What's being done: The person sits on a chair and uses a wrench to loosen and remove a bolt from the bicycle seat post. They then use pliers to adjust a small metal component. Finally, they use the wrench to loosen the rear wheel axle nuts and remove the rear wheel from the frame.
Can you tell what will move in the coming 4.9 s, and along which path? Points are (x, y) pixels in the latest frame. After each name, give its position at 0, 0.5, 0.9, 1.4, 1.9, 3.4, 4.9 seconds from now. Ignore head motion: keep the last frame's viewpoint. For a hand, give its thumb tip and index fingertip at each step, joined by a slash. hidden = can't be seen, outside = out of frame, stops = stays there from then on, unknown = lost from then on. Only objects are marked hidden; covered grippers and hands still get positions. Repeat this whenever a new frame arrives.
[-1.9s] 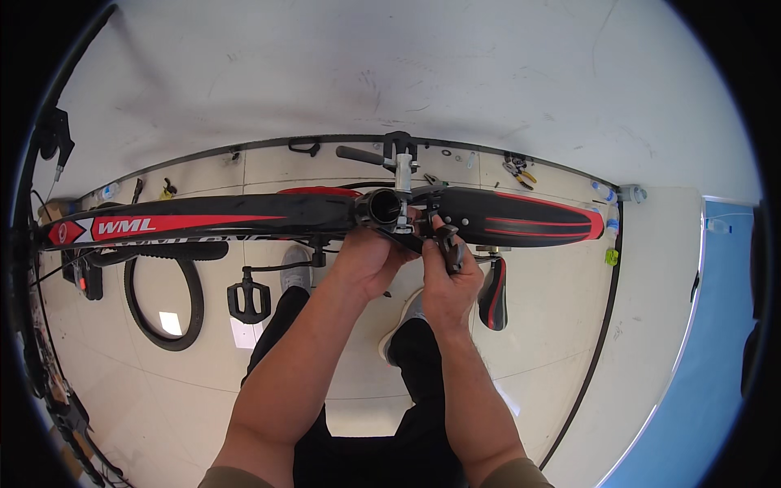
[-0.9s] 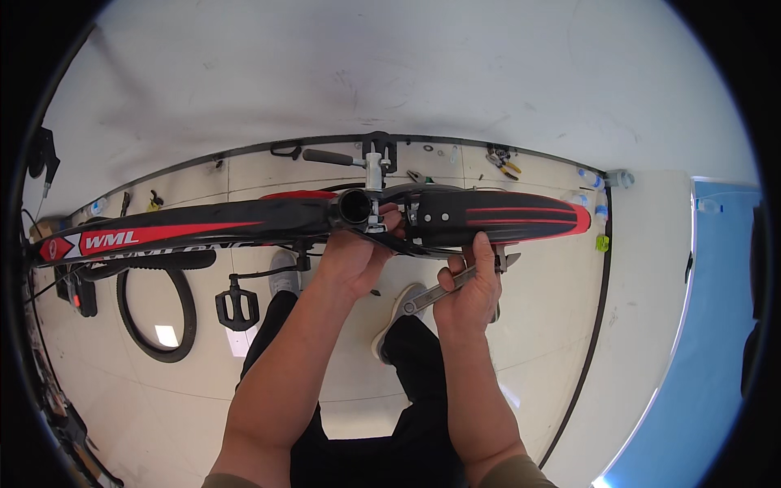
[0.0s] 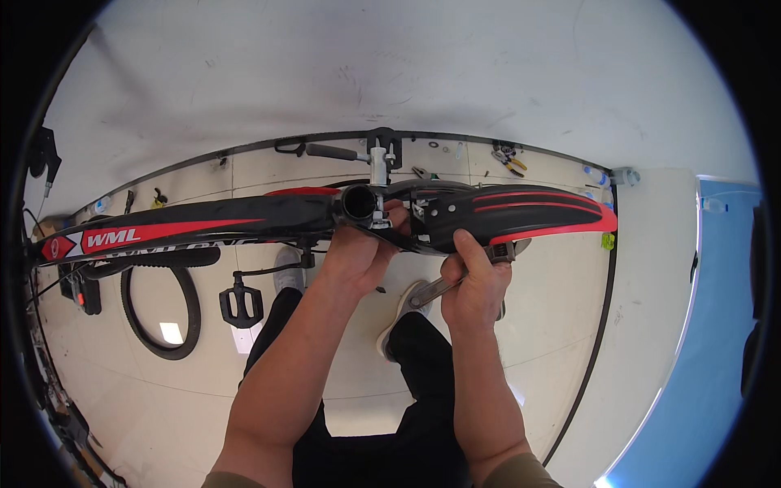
adjustable wrench: (471, 272) (492, 271) (510, 380) outside outside (390, 480) (407, 482)
black and red mudguard: (512, 215) (562, 236) (599, 348) (497, 480) outside (370, 482) outside
left hand: (400, 209)/(404, 203) (377, 250)/(383, 250) (347, 343)/(351, 334) (377, 458)/(396, 448) outside (349, 480)/(341, 479) outside
right hand: (461, 233)/(473, 230) (492, 229)/(504, 238) (496, 345)/(511, 346) (421, 473)/(445, 478) (426, 486)/(439, 487) (365, 485)/(363, 485) outside/(374, 486)

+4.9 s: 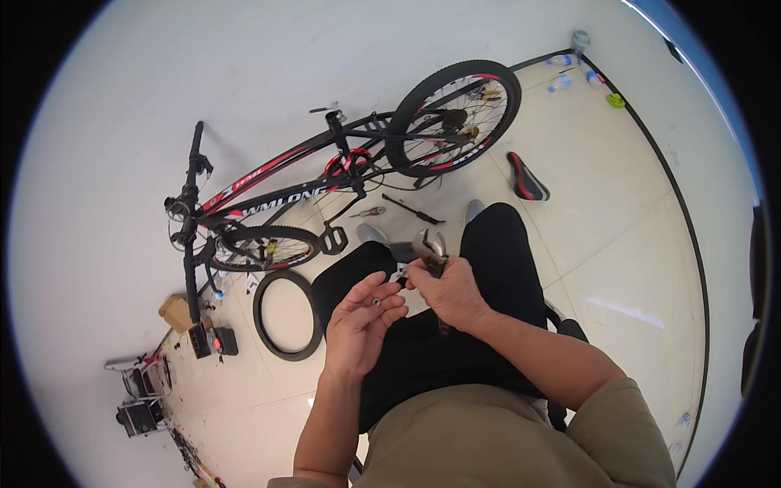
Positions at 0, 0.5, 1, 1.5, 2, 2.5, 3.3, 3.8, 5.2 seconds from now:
black and red mudguard: (404, 254) (401, 262) (404, 264) (408, 260) (402, 262) (397, 265) (396, 267) stops
small metal nut: (376, 301) (382, 292) (391, 278) (404, 281) (399, 279) (397, 282) (398, 287) stops
left hand: (379, 306)/(383, 276) (374, 297)/(379, 285) (387, 281)/(386, 263) (398, 286)/(396, 271) (398, 290)/(393, 280) stops
right hand: (411, 270)/(410, 278) (409, 275)/(411, 282) (411, 280)/(416, 289) (411, 276)/(415, 286) (410, 279)/(415, 289) (409, 281)/(412, 298) stops

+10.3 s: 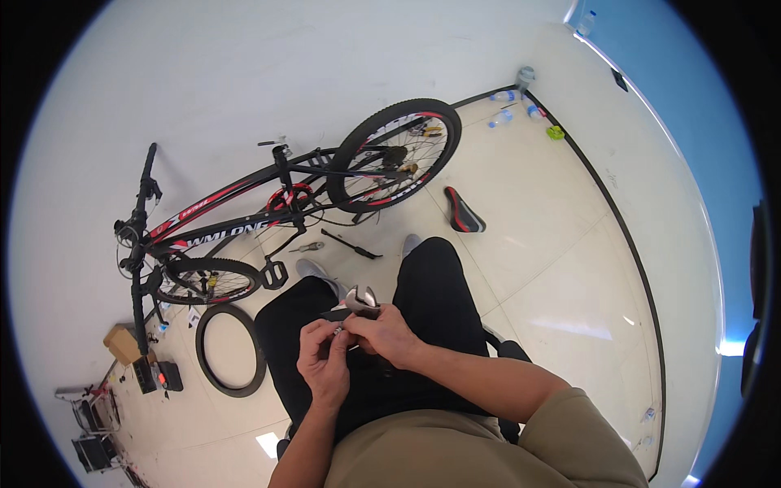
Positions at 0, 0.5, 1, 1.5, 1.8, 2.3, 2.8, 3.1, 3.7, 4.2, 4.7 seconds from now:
adjustable wrench: (367, 312) (374, 322) (375, 324) (376, 324) (383, 319) (402, 328) (396, 336) (391, 339) stops
black and red mudguard: (336, 315) (341, 314) (343, 314) (340, 316) (343, 310) (350, 318) (357, 325) (358, 326) (349, 326) stops
small metal nut: (339, 328) (345, 327) (345, 328) (347, 329) (352, 330) (360, 330) (368, 330) (364, 333) (357, 338) stops
left hand: (344, 336)/(337, 323) (350, 337)/(338, 328) (350, 335)/(342, 325) (353, 333)/(343, 322) (367, 328)/(357, 313) (374, 331)/(372, 320) (372, 339)/(363, 332) (370, 342)/(361, 338) (366, 344)/(354, 340) stops
right hand: (349, 320)/(355, 332) (350, 318)/(360, 328) (353, 320)/(360, 326) (356, 319)/(362, 326) (370, 312)/(374, 316) (387, 316)/(390, 321) (379, 321)/(381, 329) (375, 330)/(381, 334) (367, 330)/(371, 336) stops

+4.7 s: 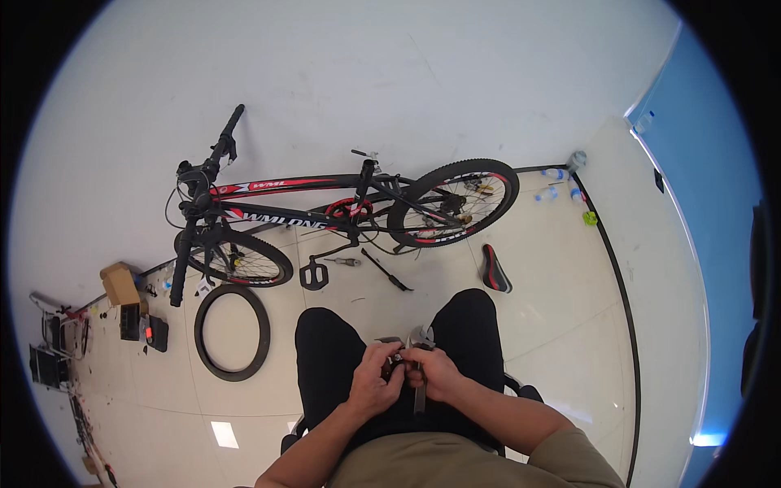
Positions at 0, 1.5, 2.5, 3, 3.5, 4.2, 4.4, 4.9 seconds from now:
left hand: (403, 362)/(398, 352) (408, 357)/(402, 347) (405, 358)/(400, 349) (402, 360)/(399, 350) (392, 357)/(392, 352) (386, 357)/(387, 350) (388, 357)/(390, 349) (381, 358)/(389, 341)

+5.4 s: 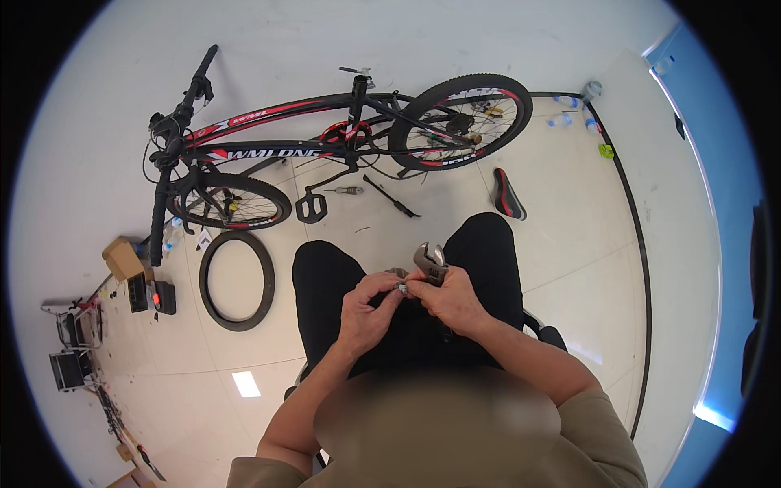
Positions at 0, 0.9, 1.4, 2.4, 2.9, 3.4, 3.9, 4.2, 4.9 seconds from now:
adjustable wrench: (436, 271) (435, 275) (440, 270) (441, 268) (450, 256) (431, 272) (434, 271) stops
black and red mudguard: (398, 274) (408, 282) (408, 286) (415, 278) (415, 277) (409, 272) (409, 272) (408, 273) (415, 278)
small metal nut: (403, 288) (398, 277) (401, 276) (410, 281) (408, 278) (410, 285) (411, 281) (410, 280) (410, 274)
right hand: (412, 284)/(408, 289) (418, 288)/(408, 275) (423, 283)/(410, 271) (429, 283)/(414, 274) (432, 277)/(421, 266) (416, 286)/(413, 276) (419, 283)/(416, 274) (420, 281)/(417, 274) (426, 278)/(416, 263)

